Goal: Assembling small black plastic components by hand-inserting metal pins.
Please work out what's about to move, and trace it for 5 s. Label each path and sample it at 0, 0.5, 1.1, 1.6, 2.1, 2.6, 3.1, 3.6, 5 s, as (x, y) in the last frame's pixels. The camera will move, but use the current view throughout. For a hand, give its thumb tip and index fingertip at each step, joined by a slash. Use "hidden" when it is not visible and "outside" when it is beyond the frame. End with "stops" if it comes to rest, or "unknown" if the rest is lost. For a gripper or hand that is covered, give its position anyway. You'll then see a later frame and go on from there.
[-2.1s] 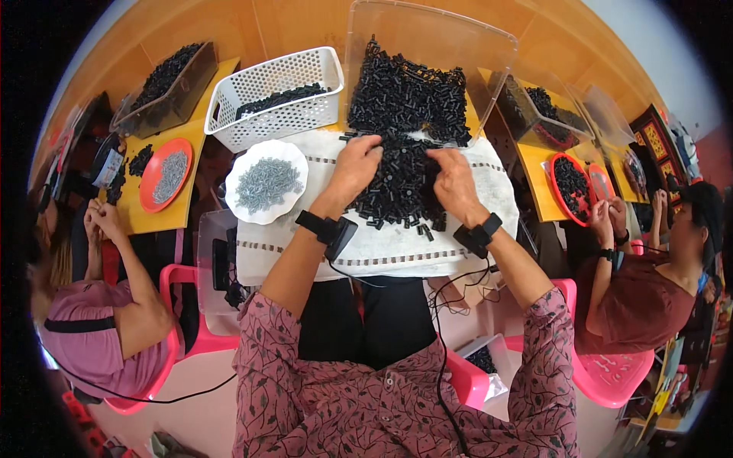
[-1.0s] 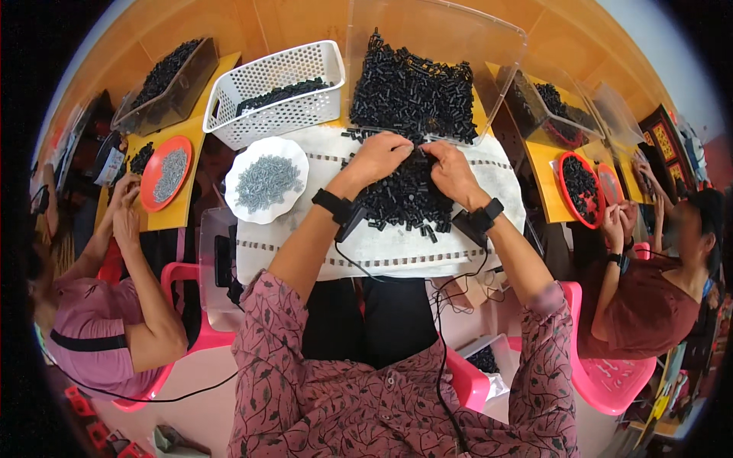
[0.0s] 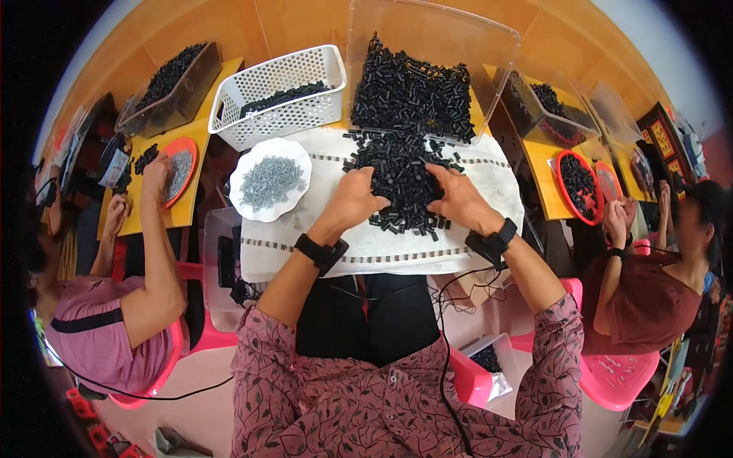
small black plastic sleeve: hidden (416, 239) (416, 239) (416, 239) (416, 239) (416, 239) (416, 239) (413, 244) (362, 270)
left hand: (384, 202)/(373, 186) (353, 153)/(346, 147) (368, 115)/(361, 108) (363, 121)/(351, 114) (361, 122)/(359, 120) (357, 128)/(362, 128) (361, 257)/(371, 253) (375, 271)/(384, 266) (353, 271)/(361, 264)
right hand: (432, 207)/(433, 168) (474, 135)/(487, 132) (485, 116)/(486, 121) (486, 130)/(491, 125) (473, 126)/(479, 127) (473, 129)/(484, 130) (426, 243)/(425, 235) (417, 244)/(421, 238) (424, 209)/(422, 200)

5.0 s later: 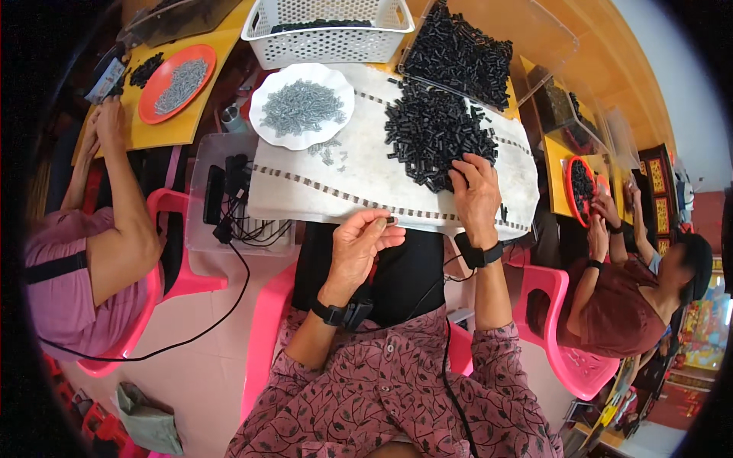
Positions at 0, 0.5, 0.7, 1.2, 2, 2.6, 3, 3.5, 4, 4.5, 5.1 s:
small black plastic sleeve: (389, 220) (393, 222) (390, 221) (390, 217) (394, 204) (390, 202) (386, 196) stops
small black plastic sleeve: hidden hidden hidden (449, 182) (423, 194) stops
left hand: (380, 220)/(389, 214) (384, 223)/(392, 213) (380, 220)/(389, 212) (382, 217)/(390, 211) (384, 200)/(395, 196) (380, 194)/(389, 195) (376, 197)/(383, 189) (379, 196)/(389, 190) (370, 194)/(380, 187) (374, 198)/(381, 184) (375, 199)/(384, 185)
right hand: (458, 172)/(459, 163) (467, 178)/(470, 169) (466, 176)/(468, 168) (456, 184)/(450, 173) (425, 202)/(427, 197) (454, 180)/(458, 175) (449, 177)/(452, 171) (449, 170)/(451, 166) (458, 167)/(459, 166) (458, 173)/(459, 170) (455, 175)/(456, 171)

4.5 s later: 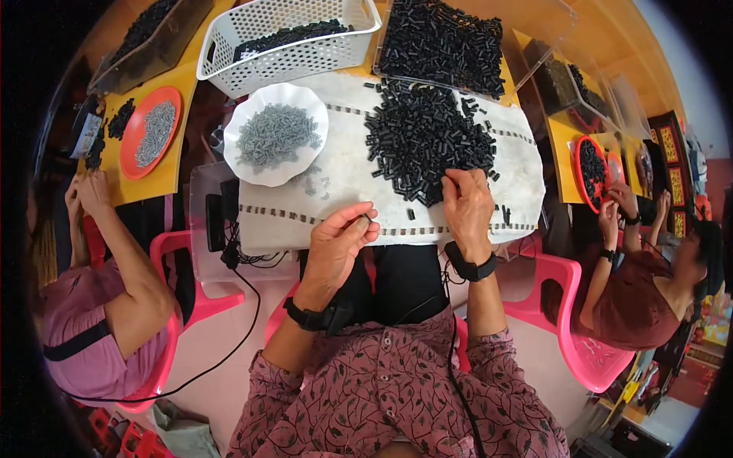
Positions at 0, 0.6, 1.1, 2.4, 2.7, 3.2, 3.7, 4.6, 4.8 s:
small black plastic sleeve: (368, 219) (369, 219) (369, 220) (374, 219) (375, 220) (313, 191) (316, 192) (336, 201) (336, 199)
small black plastic cap: hidden hidden hidden (396, 209) (391, 212) (365, 198) (361, 198) (351, 197) (348, 198)
left hand: (362, 222)/(368, 205) (363, 223)/(371, 206) (364, 224)/(371, 207) (367, 224)/(375, 204) (370, 227)/(377, 208) (310, 196)/(312, 178) (309, 199)/(312, 178) (327, 205)/(334, 188) (326, 202)/(332, 191)
right hand: (451, 179)/(452, 175) (448, 182)/(449, 177) (427, 175)/(433, 173) (401, 213)/(397, 202) (395, 216)/(391, 209) (368, 205)/(369, 199) (344, 191)/(332, 182) (360, 207)/(361, 202) (354, 215)/(357, 208)

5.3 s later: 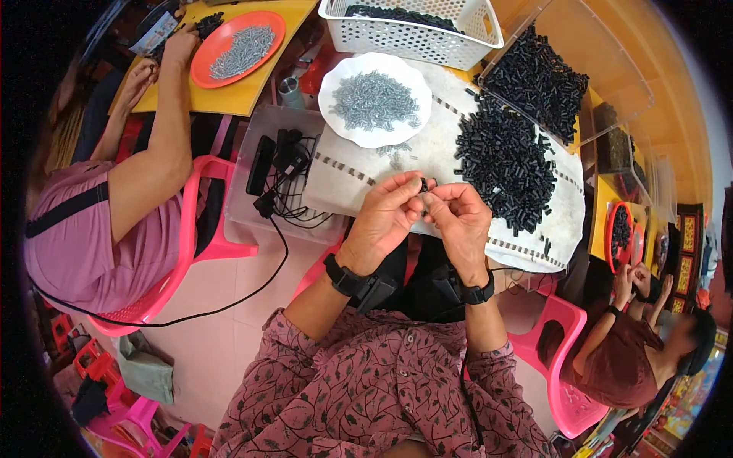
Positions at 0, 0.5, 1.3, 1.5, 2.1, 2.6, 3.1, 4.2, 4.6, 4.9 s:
small black plastic sleeve: (423, 184) (420, 181) (419, 177) (421, 179) (426, 185) (428, 187) (428, 188) (433, 193) stops
small black plastic cap: hidden hidden (435, 181) (441, 186) (435, 195) (433, 194) (432, 195) (436, 200) stops
left hand: (412, 181)/(420, 175) (409, 178)/(418, 169) (408, 178)/(416, 165) (410, 180)/(419, 166) (415, 184)/(424, 170) (417, 187)/(427, 174) (418, 187)/(428, 175) (423, 193)/(434, 179) stops
right hand: (429, 197)/(434, 194) (439, 185)/(442, 186) (439, 189)/(445, 183) (445, 193)/(448, 189) (437, 206)/(440, 201) (434, 201)/(438, 198) (434, 201)/(437, 199) (438, 208)/(448, 203) (433, 209)/(442, 203) (433, 211)/(444, 205)

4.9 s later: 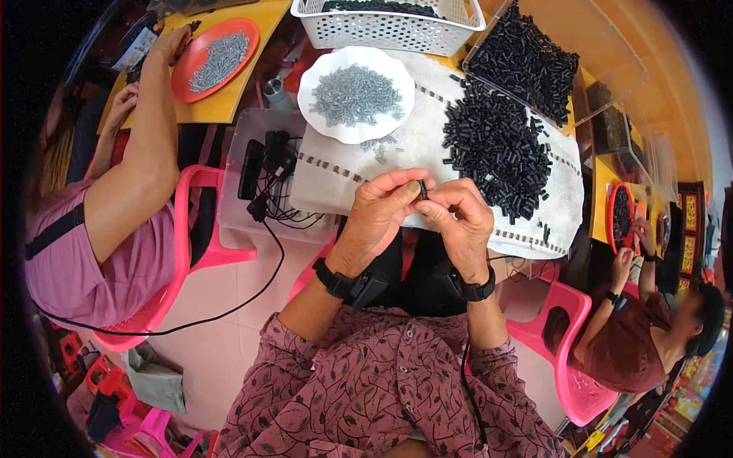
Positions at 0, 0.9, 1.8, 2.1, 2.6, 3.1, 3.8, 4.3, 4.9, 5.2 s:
small black plastic sleeve: (421, 188) (425, 193) (439, 204) (425, 196) (405, 185) (403, 191) (403, 193) (403, 195) (403, 195) hidden
small black plastic sleeve: hidden hidden hidden hidden (468, 207) (460, 203) (416, 179) (379, 160) (397, 163) (402, 168)
small black plastic cap: (424, 196) (424, 200) (437, 209) hidden hidden hidden hidden hidden hidden hidden
left hand: (412, 187)/(423, 172) (416, 190)/(428, 170) (432, 216)/(441, 191) (418, 196)/(428, 184) (408, 192)/(406, 178) (407, 198)/(405, 185) (415, 191)/(420, 183) (372, 156)/(381, 152) (392, 170)/(398, 152) (398, 175)/(405, 157)
right hand: (423, 205)/(433, 198) (421, 208)/(432, 185) (436, 215)/(450, 201) (436, 215)/(444, 195) (489, 208)/(493, 204) (463, 210)/(469, 205) (429, 197)/(433, 192) (414, 159)/(413, 152) (420, 161)/(423, 158) (429, 177)/(430, 177)

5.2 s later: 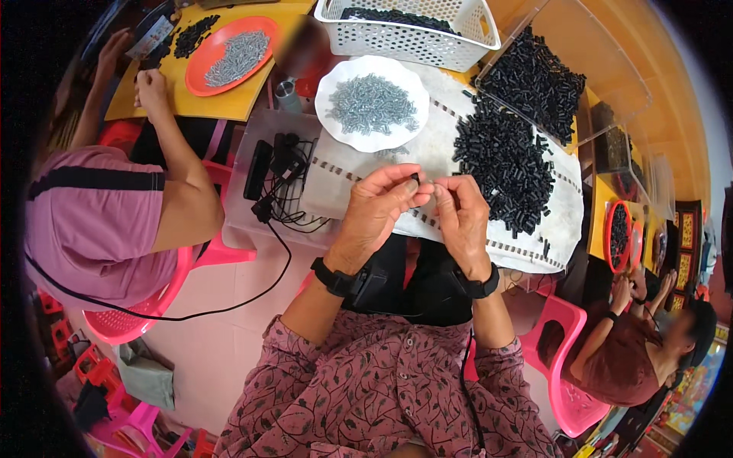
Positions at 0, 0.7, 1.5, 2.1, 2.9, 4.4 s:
small black plastic sleeve: (415, 179) (419, 185) (411, 184) (419, 192) (428, 199) (435, 199)
left hand: (410, 185)/(418, 168) (408, 185)/(418, 173) (401, 183)/(411, 174) (409, 188)/(419, 181) (417, 195)/(428, 187) (424, 197)/(434, 188)
right hand: (439, 188)/(440, 189) (434, 198)/(436, 196) (418, 195)/(422, 197) (479, 219)/(480, 216) (480, 204)/(483, 199) (451, 216)/(451, 208)

